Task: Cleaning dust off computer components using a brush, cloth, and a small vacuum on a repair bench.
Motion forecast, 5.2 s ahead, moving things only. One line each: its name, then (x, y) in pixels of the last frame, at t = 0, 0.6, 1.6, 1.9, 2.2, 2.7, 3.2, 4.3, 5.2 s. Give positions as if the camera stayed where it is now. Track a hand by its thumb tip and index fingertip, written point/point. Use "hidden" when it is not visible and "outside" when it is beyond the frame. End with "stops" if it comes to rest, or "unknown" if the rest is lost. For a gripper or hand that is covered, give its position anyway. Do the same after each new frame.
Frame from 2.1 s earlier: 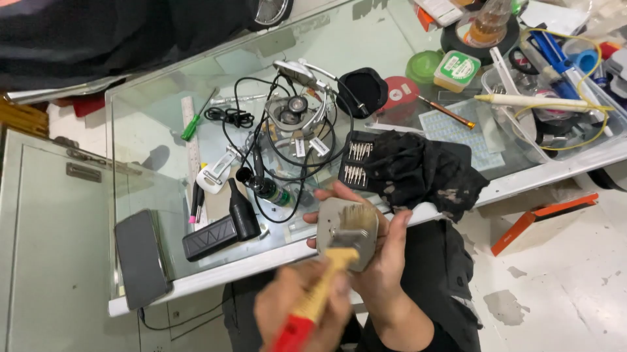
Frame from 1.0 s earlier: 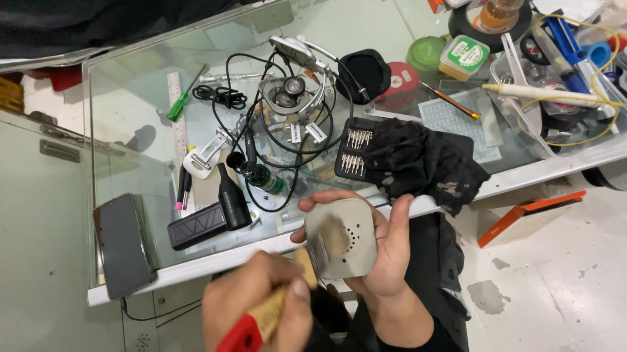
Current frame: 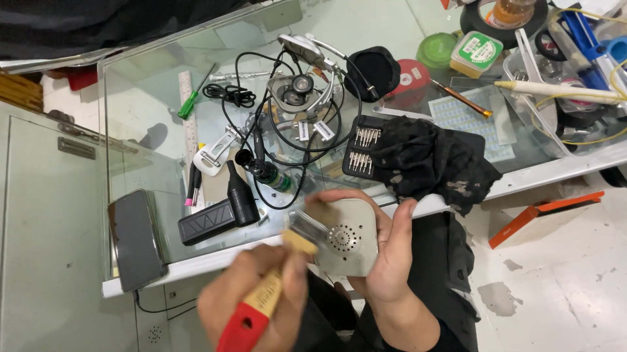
wooden paintbrush with red handle tip: (290, 257) (311, 277) (273, 264) (285, 264) (283, 290) (278, 287) (278, 288) (242, 265) (316, 206)
gray perforated speaker plate: (343, 238) (334, 248) (336, 237) (331, 244) (332, 243) (330, 247) (334, 249) (362, 219) (545, 192)
left hand: (298, 259)/(287, 252) (321, 269)/(314, 284) (284, 258)/(276, 273) (289, 259)/(284, 276) (290, 278)/(291, 299) (283, 281)/(278, 296) (280, 287)/(284, 292) (242, 272)/(240, 262) (353, 242)/(348, 206)
right hand: (412, 200)/(325, 202) (398, 198)/(303, 221) (389, 192)/(307, 206) (386, 198)/(303, 213) (389, 196)/(306, 210) (390, 201)/(302, 212) (386, 196)/(301, 214) (419, 177)/(343, 182) outside/(576, 150)

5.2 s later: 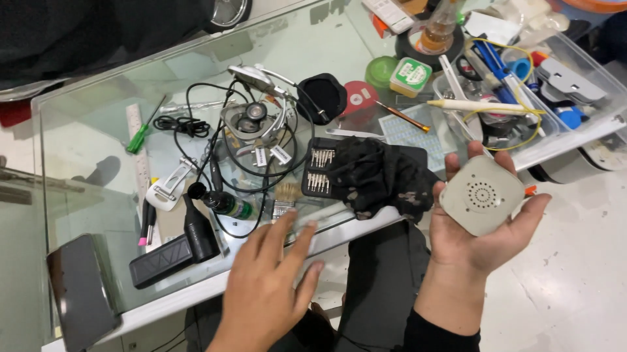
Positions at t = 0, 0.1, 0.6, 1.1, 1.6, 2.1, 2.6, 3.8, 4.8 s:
gray perforated speaker plate: (482, 196) (480, 191) (443, 234) (281, 334) (268, 305) (288, 283) (307, 281) (323, 275) (346, 278)
black cloth with pale stains: (382, 178) (382, 178) (300, 293) outside outside (267, 302) (282, 294) (293, 300) (280, 337)
left hand: (321, 261)/(312, 226) (347, 233)/(365, 210) (202, 285)/(224, 278) outside outside (274, 316)/(275, 288) (286, 307)/(291, 279) (297, 305)/(308, 290) outside/(299, 322)
right hand: (546, 196)/(500, 157) (541, 192)/(499, 154) (512, 211)/(448, 177) (325, 282)/(256, 287) (302, 255)/(246, 270) (314, 249)/(269, 250) (344, 255)/(293, 246) (353, 236)/(298, 234) (380, 231)/(328, 234)

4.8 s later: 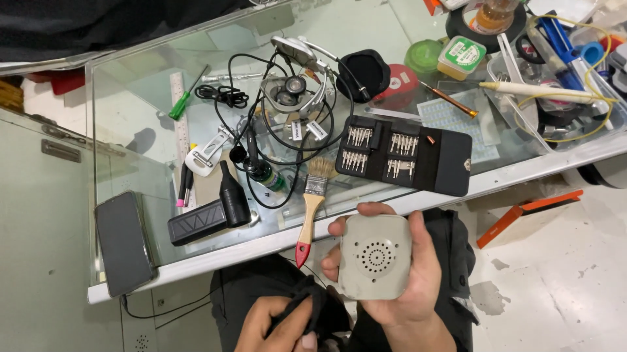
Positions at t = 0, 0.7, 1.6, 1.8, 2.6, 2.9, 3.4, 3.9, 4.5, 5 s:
gray perforated speaker plate: (375, 257) (376, 255) (371, 250) (377, 248) (355, 252) (348, 258) (347, 263) (352, 256) (358, 255) (352, 250)
black cloth with pale stains: (304, 307) (325, 281) (341, 287) (362, 296) (361, 281) (359, 277) (360, 281) (358, 274) (332, 243) (329, 247)
left hand: (311, 324)/(322, 297) (338, 301)/(341, 266) (346, 309)/(360, 275) (382, 295)/(384, 291) (363, 268)/(380, 274) (369, 261)/(378, 265) (368, 269)/(379, 271) (372, 273)/(378, 264) (336, 269)/(352, 233) (332, 260)/(345, 236)
right hand: (414, 215)/(360, 212) (425, 229)/(369, 218) (421, 226)/(366, 215) (439, 219)/(366, 214) (421, 222)/(335, 224) (421, 232)/(327, 228) (407, 239)/(326, 219) (410, 236)/(336, 203) (409, 238)/(340, 204) (399, 232)/(331, 201)

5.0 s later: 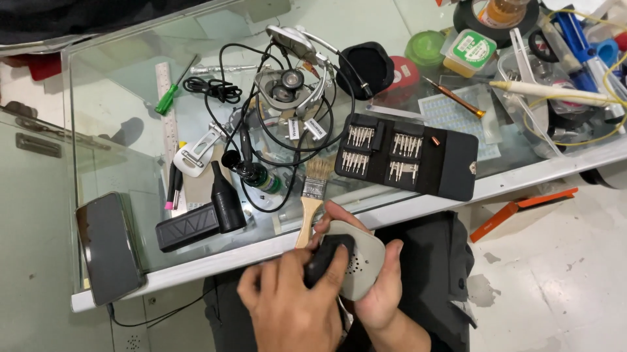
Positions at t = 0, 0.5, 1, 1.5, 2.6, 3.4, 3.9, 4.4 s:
gray perforated speaker plate: (350, 261) (352, 252) (342, 254) (335, 267) (356, 266) (343, 288) (345, 284) (371, 267)
black cloth with pale stains: (325, 257) (356, 279) (306, 256) (311, 251) (337, 296) (325, 264) (337, 283) (321, 293)
left hand: (329, 271)/(343, 245) (367, 285)/(378, 280) (310, 267)/(321, 242) (315, 269)/(326, 234) (342, 303)/(355, 287) (345, 282)/(346, 249) (359, 278)/(325, 287) (322, 310)/(340, 280)
right hand: (401, 244)/(327, 207) (400, 228)/(326, 206) (382, 221)/(319, 211) (377, 242)/(314, 225) (409, 252)/(339, 218) (382, 271)/(314, 248) (404, 279)/(318, 234) (429, 250)/(360, 217)

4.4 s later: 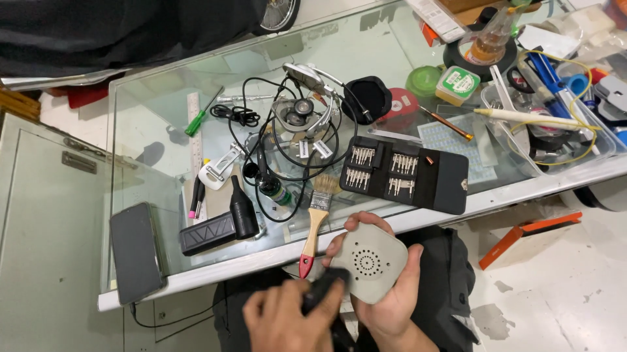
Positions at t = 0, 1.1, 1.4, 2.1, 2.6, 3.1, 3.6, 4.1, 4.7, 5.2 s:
gray perforated speaker plate: (367, 263) (356, 244) (317, 270) (309, 260) (323, 263) (314, 269) (323, 267) (330, 265) (320, 249) (355, 249)
black cloth with pale stains: (324, 290) (328, 310) (280, 291) (265, 312) (323, 297) (324, 299) (329, 301) (316, 299) (328, 287) (327, 297)
left hand: (325, 307)/(341, 279) (319, 323)/(345, 304) (299, 303)/(293, 283) (271, 322)/(277, 296) (329, 310)/(339, 295) (332, 306)/(340, 298) (334, 315)/(346, 298) (300, 333)/(331, 304) (328, 312)/(346, 284) (317, 324)/(348, 294)
right hand: (417, 247)/(359, 220) (393, 218)/(351, 200) (353, 235)/(309, 236) (374, 237)/(308, 217) (365, 228)/(318, 232) (355, 229)/(304, 241) (367, 226)/(315, 236) (374, 221)/(321, 234) (379, 213)/(312, 216) (414, 210)/(353, 212)

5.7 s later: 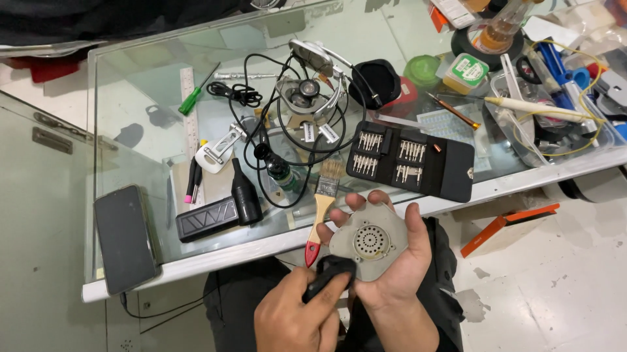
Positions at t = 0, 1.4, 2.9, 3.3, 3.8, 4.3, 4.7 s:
gray perforated speaker plate: (370, 241) (387, 262) (357, 241) (366, 239) (372, 229) (373, 234) (356, 239)
black cloth with pale stains: (330, 275) (336, 272) (322, 233) (326, 243) (353, 277) (306, 256) (373, 258)
left hand: (325, 297)/(348, 275) (339, 297)/(350, 261) (311, 258)/(337, 224) (319, 264)/(344, 232) (350, 304)/(369, 271) (295, 290)/(313, 241) (370, 296)/(378, 237)
right hand: (414, 207)/(377, 205) (436, 242)/(395, 224) (373, 196)/(321, 202) (391, 184)/(333, 198) (420, 196)/(374, 192) (430, 195)/(369, 193) (396, 216)/(340, 194)

